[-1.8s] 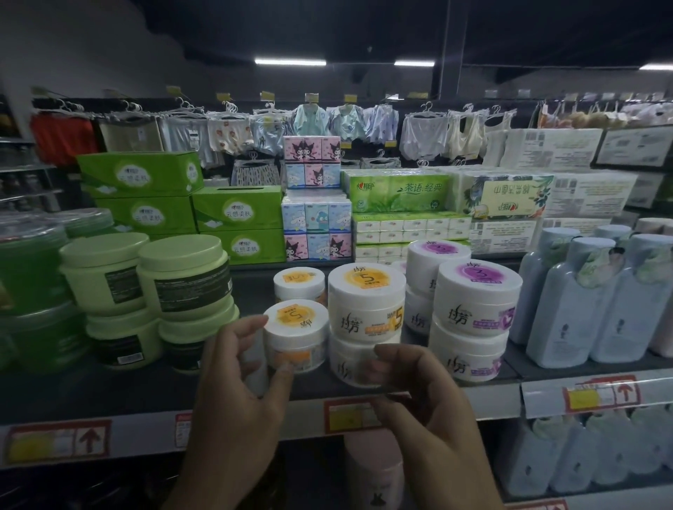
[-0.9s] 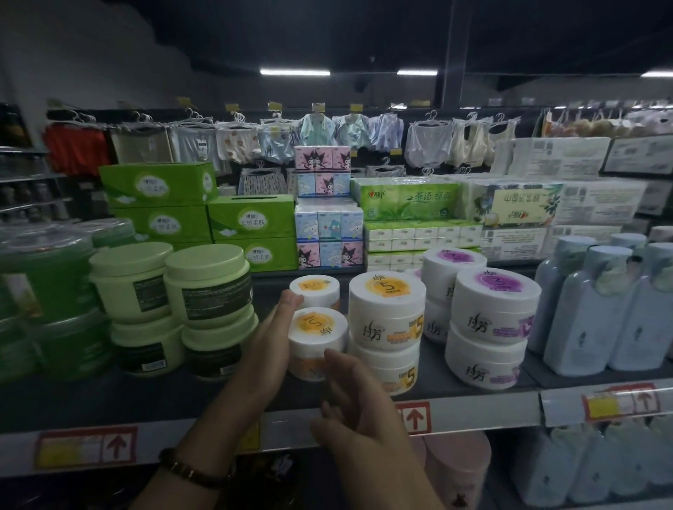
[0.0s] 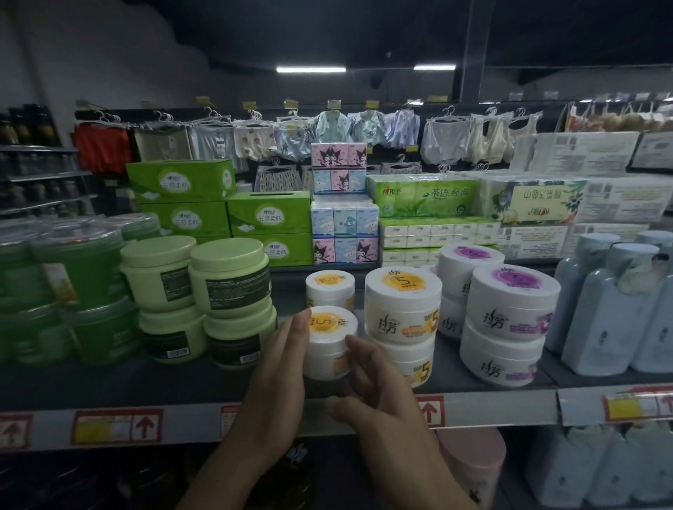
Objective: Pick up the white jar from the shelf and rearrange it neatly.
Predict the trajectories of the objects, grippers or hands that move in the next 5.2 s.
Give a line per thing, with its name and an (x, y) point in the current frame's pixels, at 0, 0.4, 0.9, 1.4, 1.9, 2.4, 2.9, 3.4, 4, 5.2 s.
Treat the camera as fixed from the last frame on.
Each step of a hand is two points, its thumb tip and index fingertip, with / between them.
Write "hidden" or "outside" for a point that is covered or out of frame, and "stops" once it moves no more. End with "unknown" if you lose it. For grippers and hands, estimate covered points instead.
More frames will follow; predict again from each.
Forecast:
left hand: (299, 319)/(329, 312) (293, 287)/(315, 290) (291, 294)/(323, 304) (303, 307)/(333, 317) (300, 285)/(320, 299) (297, 293)/(321, 300) (303, 311)/(332, 314) (302, 309)/(327, 310) (295, 303)/(325, 313) (332, 238)/(341, 222)
right hand: (322, 422)/(332, 341) (327, 455)/(324, 360) (320, 434)/(327, 352) (309, 422)/(329, 343) (315, 451)/(319, 359) (318, 438)/(326, 347) (324, 455)/(331, 360) (324, 465)/(333, 366) (349, 429)/(355, 356) (358, 228)/(357, 231)

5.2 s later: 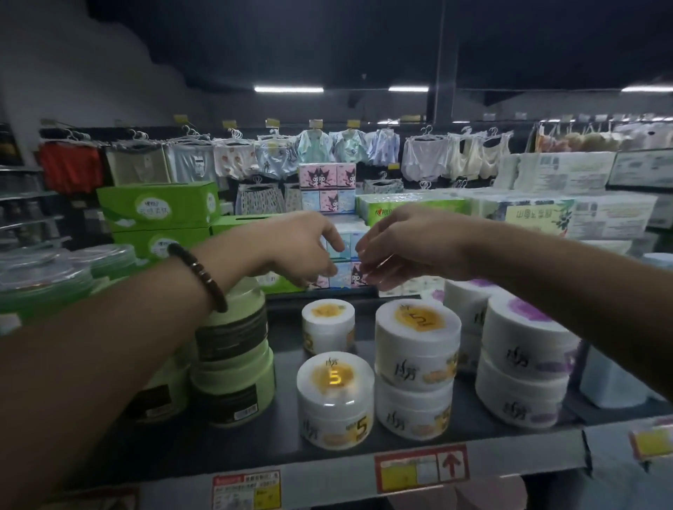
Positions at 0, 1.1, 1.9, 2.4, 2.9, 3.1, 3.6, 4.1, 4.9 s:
white jar with yellow label: (328, 326) (326, 322) (327, 327) (328, 328) (338, 287) (344, 283) (341, 274) (341, 286) (332, 327)
left hand: (335, 269)/(343, 251) (315, 276)/(324, 282) (315, 286)/(317, 295) (312, 284)/(312, 291) (302, 263)/(321, 268) (304, 260)/(325, 259) (308, 278)/(330, 247) (328, 293)/(330, 256) (341, 341)/(320, 297)
right hand: (365, 259)/(362, 261) (325, 315)/(343, 294) (306, 331)/(323, 306) (310, 329)/(320, 302) (323, 284)/(349, 277) (326, 280)/(350, 274) (325, 268)/(338, 261) (331, 285)/(332, 258) (342, 334)/(306, 271)

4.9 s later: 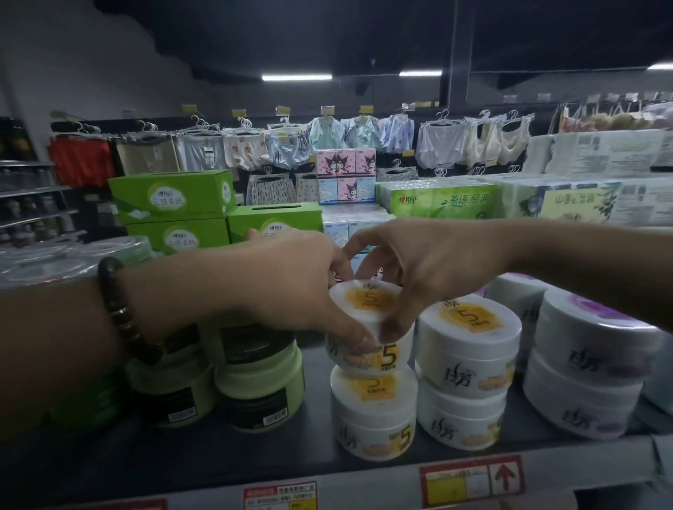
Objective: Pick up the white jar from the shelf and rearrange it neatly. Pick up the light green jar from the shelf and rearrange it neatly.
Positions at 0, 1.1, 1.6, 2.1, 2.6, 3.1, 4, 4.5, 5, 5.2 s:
white jar with yellow label: (370, 327) (372, 349) stops
light green jar with dark label: (248, 342) (248, 342) (248, 342) (248, 342) (248, 342) (248, 342) (250, 317) (254, 320) stops
left hand: (389, 347)/(355, 293) (402, 376)/(351, 322) (416, 351)/(369, 283) (350, 321)/(354, 301) (176, 377)/(186, 364) (174, 446)/(165, 381) (230, 439)/(220, 361) (231, 458)/(223, 390) (227, 441)/(222, 379) (233, 447)/(223, 376)
right hand: (384, 336)/(338, 264) (393, 368)/(340, 297) (381, 330)/(350, 286) (360, 306)/(351, 275) (297, 338)/(296, 308) (212, 479)/(227, 402) (243, 476)/(252, 387) (253, 471)/(263, 385) (252, 468)/(262, 388) (250, 469)/(258, 393)

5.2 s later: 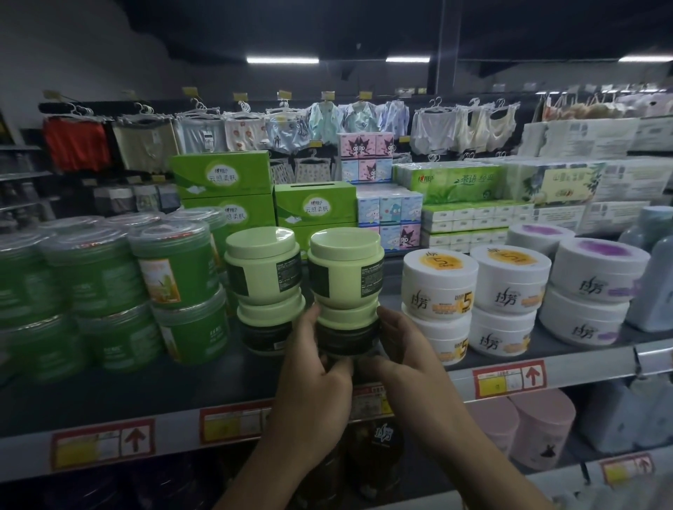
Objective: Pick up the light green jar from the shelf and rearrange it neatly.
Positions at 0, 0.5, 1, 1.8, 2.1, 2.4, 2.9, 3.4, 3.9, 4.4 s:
light green jar with dark label: (347, 330) (347, 332) (350, 334) (353, 335) (352, 335) (348, 337) (346, 341) stops
left hand: (346, 354)/(339, 300) (343, 353)/(339, 307) (335, 361)/(331, 297) (307, 273)/(346, 280) (301, 274)/(348, 283) (306, 289)/(347, 286) (302, 305)/(331, 293) (295, 298)/(328, 292) (300, 291)/(345, 296) (301, 302)/(333, 295)
right hand: (363, 366)/(364, 313) (367, 366)/(368, 313) (370, 373)/(370, 319) (361, 388)/(362, 332) (368, 397)/(353, 338) (364, 388)/(355, 337) (371, 379)/(357, 321) (362, 369)/(357, 321) (338, 421)/(340, 330) (358, 403)/(342, 344)

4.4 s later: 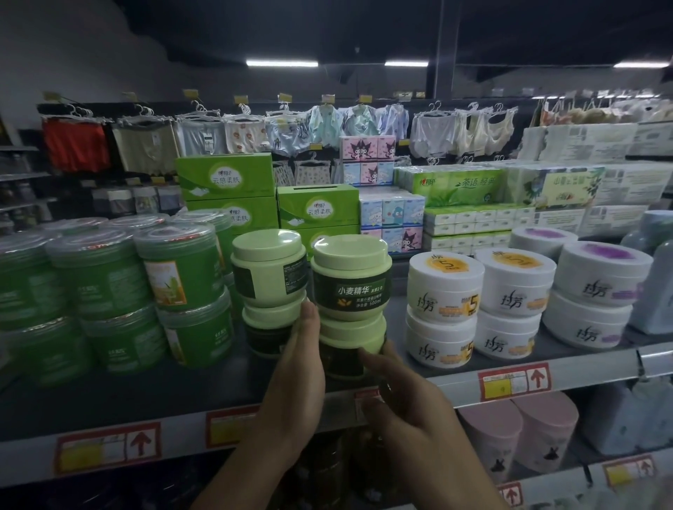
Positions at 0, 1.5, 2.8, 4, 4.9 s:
left hand: (309, 305)/(340, 297) (315, 311)/(341, 300) (317, 327)/(334, 298) (306, 300)/(343, 276) (289, 280)/(330, 265)
right hand: (367, 405)/(350, 347) (401, 381)/(375, 322) (397, 382)/(377, 325) (416, 357)/(389, 286) (409, 375)/(388, 297)

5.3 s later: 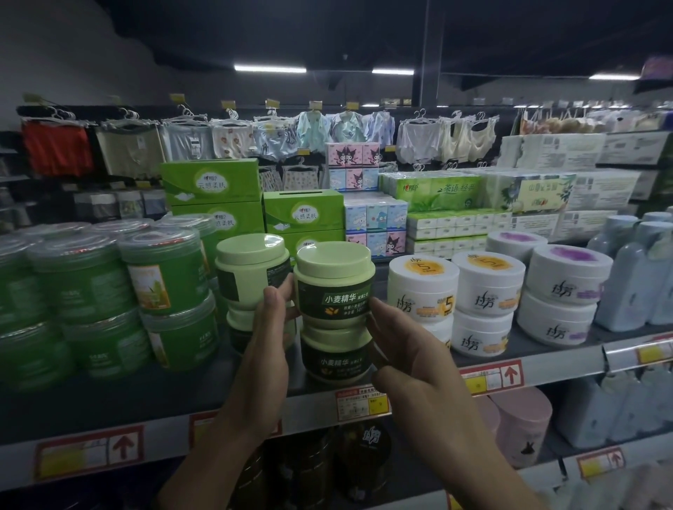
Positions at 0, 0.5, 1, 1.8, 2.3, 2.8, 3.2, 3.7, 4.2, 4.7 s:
light green jar with dark label: (253, 270) (253, 270) (253, 270) (253, 270) (253, 270) (250, 271) (252, 271) (247, 275) (241, 280) (240, 282)
light green jar with dark label: (245, 330) (245, 330) (245, 330) (245, 330) (245, 330) (211, 331) (215, 329) (210, 335) (202, 346) (197, 351)
left hand: (269, 283)/(307, 264) (271, 295)/(315, 275) (280, 301)/(322, 277) (241, 296)/(271, 301) (191, 303)/(228, 285) (210, 285)/(258, 296) (212, 278)/(260, 288) (208, 290)/(254, 292) (195, 306)/(241, 301) (192, 309)/(237, 315)
right hand: (382, 380)/(363, 304) (382, 386)/(360, 309) (379, 382)/(361, 304) (359, 377)/(345, 322) (269, 394)/(268, 328) (253, 384)/(241, 327) (246, 381)/(236, 330) (247, 377)/(240, 334) (245, 374)/(248, 318) (248, 372)/(247, 320)

